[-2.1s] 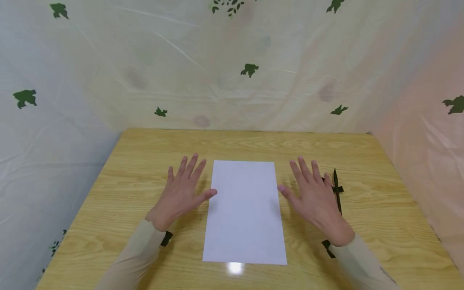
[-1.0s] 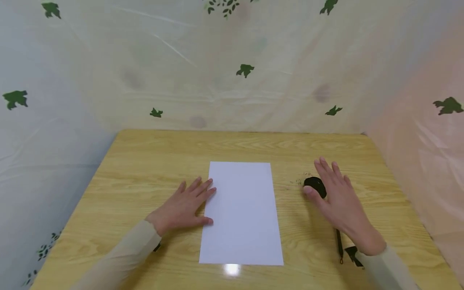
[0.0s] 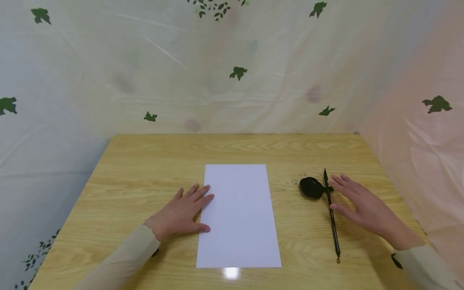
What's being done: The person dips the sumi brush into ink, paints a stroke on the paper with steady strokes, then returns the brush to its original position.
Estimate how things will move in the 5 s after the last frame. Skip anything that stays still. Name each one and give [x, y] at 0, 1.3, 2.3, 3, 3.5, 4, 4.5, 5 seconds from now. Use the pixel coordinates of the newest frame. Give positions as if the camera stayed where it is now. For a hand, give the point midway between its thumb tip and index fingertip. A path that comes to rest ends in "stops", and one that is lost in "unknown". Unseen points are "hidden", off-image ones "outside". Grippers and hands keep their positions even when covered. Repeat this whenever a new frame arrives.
black sumi brush: [331, 213] [332, 213] [330, 213] [330, 208] [340, 199] [356, 193] [370, 176] [366, 167]
right hand: [330, 194] [327, 214] [329, 215] [334, 208] [340, 201] [348, 187] [359, 171] [359, 165]

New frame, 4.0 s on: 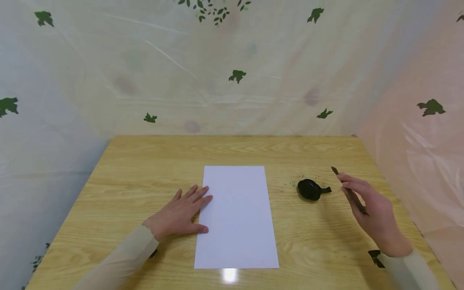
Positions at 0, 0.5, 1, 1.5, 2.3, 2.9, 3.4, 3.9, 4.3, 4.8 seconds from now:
black sumi brush: [351, 193] [365, 176] [361, 167] [347, 163] [349, 166] [351, 168] [352, 168] [355, 169] stops
right hand: [345, 187] [355, 172] [356, 166] [343, 162] [345, 163] [347, 166] [348, 166] [352, 168] stops

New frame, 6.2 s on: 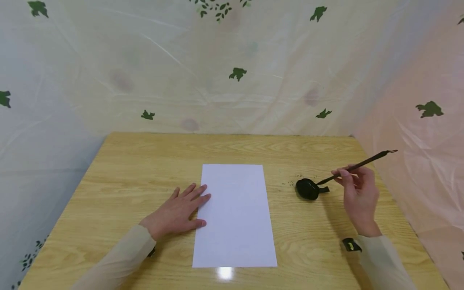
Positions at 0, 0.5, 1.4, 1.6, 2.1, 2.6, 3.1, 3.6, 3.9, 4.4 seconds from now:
black sumi brush: [350, 169] [361, 170] [339, 167] [329, 167] [302, 170] [280, 172] [264, 173] [249, 176] [240, 177] [229, 177]
right hand: [346, 169] [355, 168] [329, 166] [320, 166] [294, 170] [272, 174] [257, 177] [243, 180] [233, 181] [223, 182]

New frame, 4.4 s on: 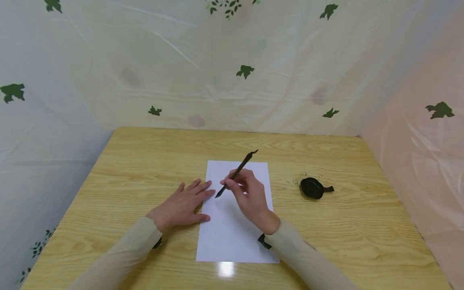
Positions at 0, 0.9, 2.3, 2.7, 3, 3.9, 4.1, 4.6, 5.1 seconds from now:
black sumi brush: [235, 174] [226, 176] [223, 177] [225, 177] [225, 177] [232, 177] [233, 177] [236, 178] [239, 178]

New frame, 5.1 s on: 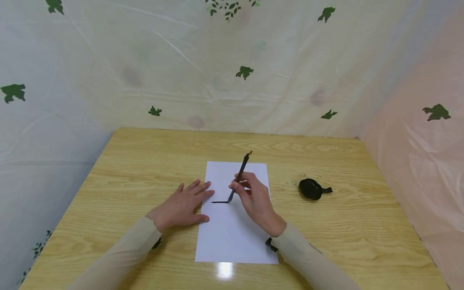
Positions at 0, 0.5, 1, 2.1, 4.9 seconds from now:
black sumi brush: [238, 178] [241, 178] [244, 178] [249, 179] [261, 179]
right hand: [234, 181] [237, 181] [240, 182] [244, 182] [257, 183]

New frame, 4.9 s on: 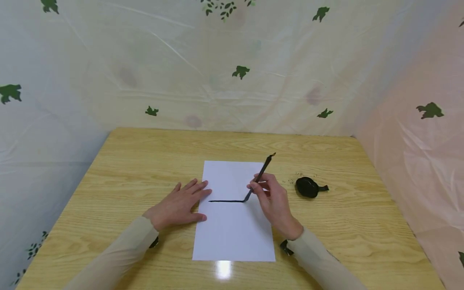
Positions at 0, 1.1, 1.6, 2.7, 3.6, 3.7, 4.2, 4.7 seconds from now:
black sumi brush: [258, 178] [263, 178] [264, 178] [269, 179] [273, 179] stops
right hand: [253, 182] [257, 182] [259, 181] [264, 182] [268, 182] [269, 182] stops

